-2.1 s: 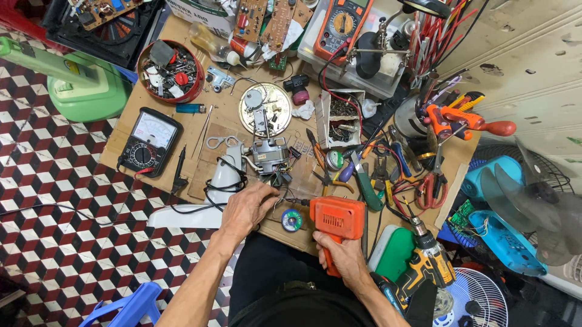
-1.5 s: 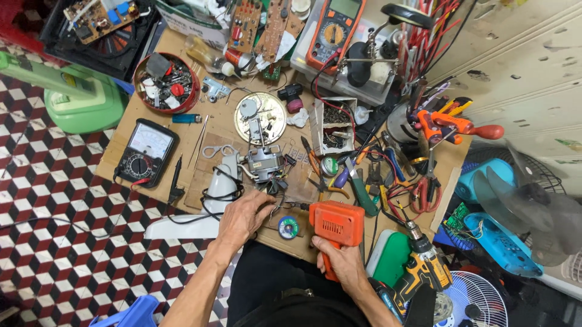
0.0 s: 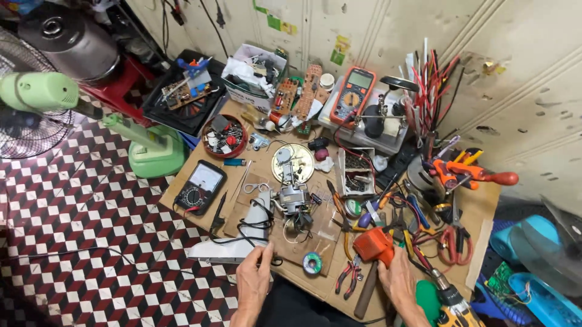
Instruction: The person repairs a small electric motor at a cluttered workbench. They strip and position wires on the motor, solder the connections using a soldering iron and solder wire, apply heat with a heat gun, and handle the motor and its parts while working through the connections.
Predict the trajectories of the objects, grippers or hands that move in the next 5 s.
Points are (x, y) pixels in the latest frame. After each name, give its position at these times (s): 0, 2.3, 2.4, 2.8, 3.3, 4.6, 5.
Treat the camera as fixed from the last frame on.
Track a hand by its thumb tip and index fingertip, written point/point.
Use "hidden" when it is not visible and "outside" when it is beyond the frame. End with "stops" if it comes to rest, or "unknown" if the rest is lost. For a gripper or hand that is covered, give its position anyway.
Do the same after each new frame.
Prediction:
orange soldering gun: (374, 246) hidden hidden hidden hidden (384, 150) (384, 150)
right hand: (381, 262)/(393, 246) outside outside outside outside outside outside

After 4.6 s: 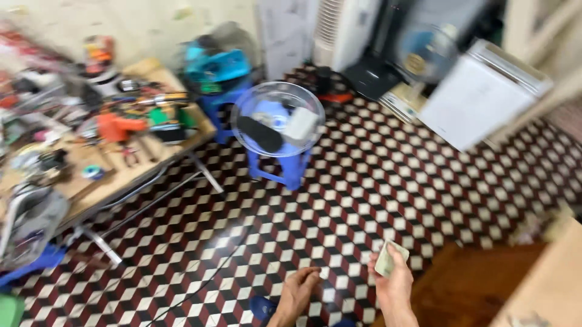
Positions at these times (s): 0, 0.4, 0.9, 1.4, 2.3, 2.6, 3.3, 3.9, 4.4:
small pale green flat block: (390, 259) (244, 249) outside outside outside outside outside stops
blue lighter: hidden hidden outside outside outside outside outside (22, 174) (65, 181)
left hand: (316, 275)/(319, 272) (219, 278)/(227, 273) (113, 301)/(126, 292) (63, 234)/(74, 228) outside outside outside outside outside
right hand: (391, 249)/(384, 248) (251, 235)/(250, 240) (27, 311)/(44, 312) outside/(11, 224) outside outside (7, 184)/(25, 181) outside (15, 176)/(18, 177)

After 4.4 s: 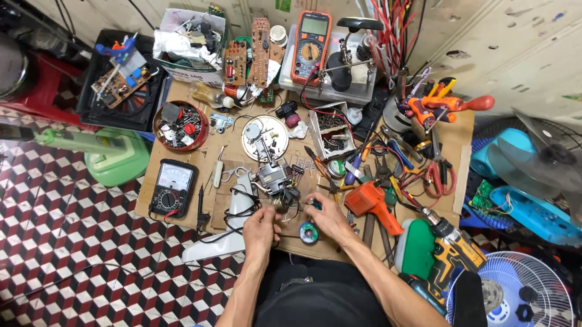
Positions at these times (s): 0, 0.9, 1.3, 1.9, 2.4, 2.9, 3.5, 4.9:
blue lighter: (316, 204) (303, 203) (302, 202) (300, 191) hidden hidden (317, 199) (290, 199)
left hand: (271, 207)/(276, 209) (273, 205)/(274, 208) (273, 205)/(276, 208) (273, 204)/(273, 206) (272, 203)/(271, 203) (273, 198)/(271, 201) (275, 198)/(271, 199) (275, 200)/(276, 200)
right hand: (307, 208)/(306, 202) (291, 203)/(290, 202) (291, 203)/(291, 203) (290, 188)/(289, 184) (286, 190)/(283, 183) (285, 189)/(282, 182) (307, 193)/(305, 188) (290, 185)/(292, 199)

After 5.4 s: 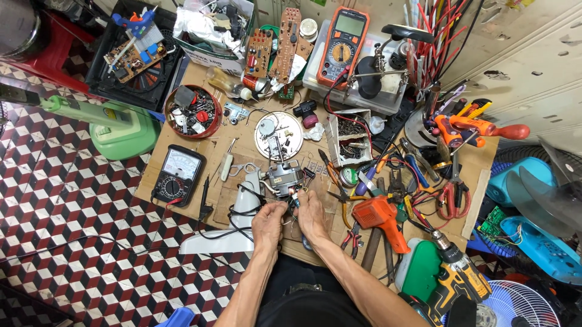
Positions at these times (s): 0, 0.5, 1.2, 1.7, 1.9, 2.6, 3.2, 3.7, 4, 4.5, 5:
blue lighter: (296, 200) (294, 207) (295, 214) (294, 214) (294, 214) (328, 215) (325, 217) (323, 216) (320, 211) (312, 231) (312, 234)
left hand: (283, 205)/(285, 206) (283, 210)/(285, 209) (285, 222)/(280, 221) (285, 223)/(279, 223) (284, 223)/(279, 223) (285, 224)/(282, 221) (304, 233)/(302, 227) (300, 228)/(301, 224) (293, 229)/(295, 228) (286, 231)/(289, 232) (283, 230)/(287, 226)
right hand: (302, 190)/(301, 204) (299, 195)/(297, 208) (297, 200)/(297, 213) (296, 202)/(297, 213) (296, 202)/(299, 215) (327, 212)/(325, 209) (321, 220)/(320, 219) (314, 220)/(316, 220) (310, 210)/(313, 218) (303, 217)/(302, 218) (299, 223)/(299, 223)

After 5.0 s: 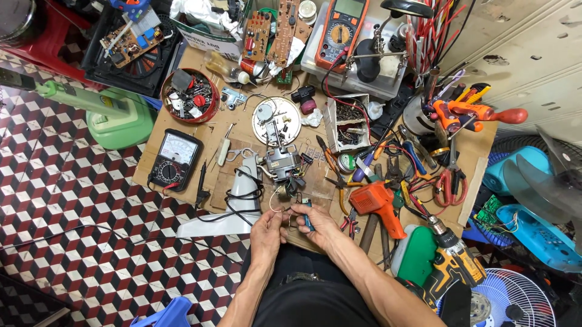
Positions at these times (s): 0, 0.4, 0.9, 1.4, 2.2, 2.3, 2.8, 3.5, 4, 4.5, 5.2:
blue lighter: (308, 218) (308, 219) (306, 219) (305, 220) (305, 218) (306, 217) (307, 216) (306, 213) (329, 202) (317, 211) (302, 221)
right hand: (296, 206)/(296, 207) (295, 205)/(293, 208) (294, 206)/(293, 208) (293, 205)/(290, 208) (295, 202)/(294, 204) (297, 201)/(295, 204) (295, 202)/(292, 206) (292, 204)/(295, 204) (318, 204)/(317, 203) (300, 226)/(299, 221) (304, 209)/(300, 216)

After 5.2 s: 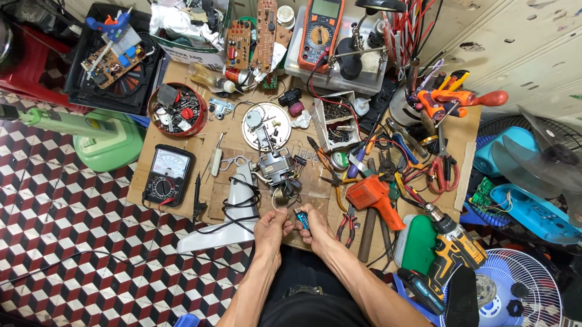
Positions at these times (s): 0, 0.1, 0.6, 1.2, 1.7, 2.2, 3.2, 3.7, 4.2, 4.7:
blue lighter: (303, 220) (302, 220) (300, 223) (301, 223) (297, 224) (298, 224) (316, 220) (308, 224) stops
left hand: (284, 210)/(285, 214) (284, 211)/(284, 215) (283, 214)/(284, 217) (283, 215)/(283, 220) (283, 215)/(283, 219) (281, 215)/(283, 218) (281, 214)/(283, 217) (297, 222)/(302, 221) stops
right hand: (304, 207)/(301, 216) (304, 207)/(300, 217) (303, 211)/(299, 221) (302, 211)/(297, 220) (300, 211)/(295, 224) (300, 212)/(294, 223) (317, 211)/(313, 211) (310, 222)/(306, 211) (307, 224)/(300, 214) (306, 225)/(299, 216)

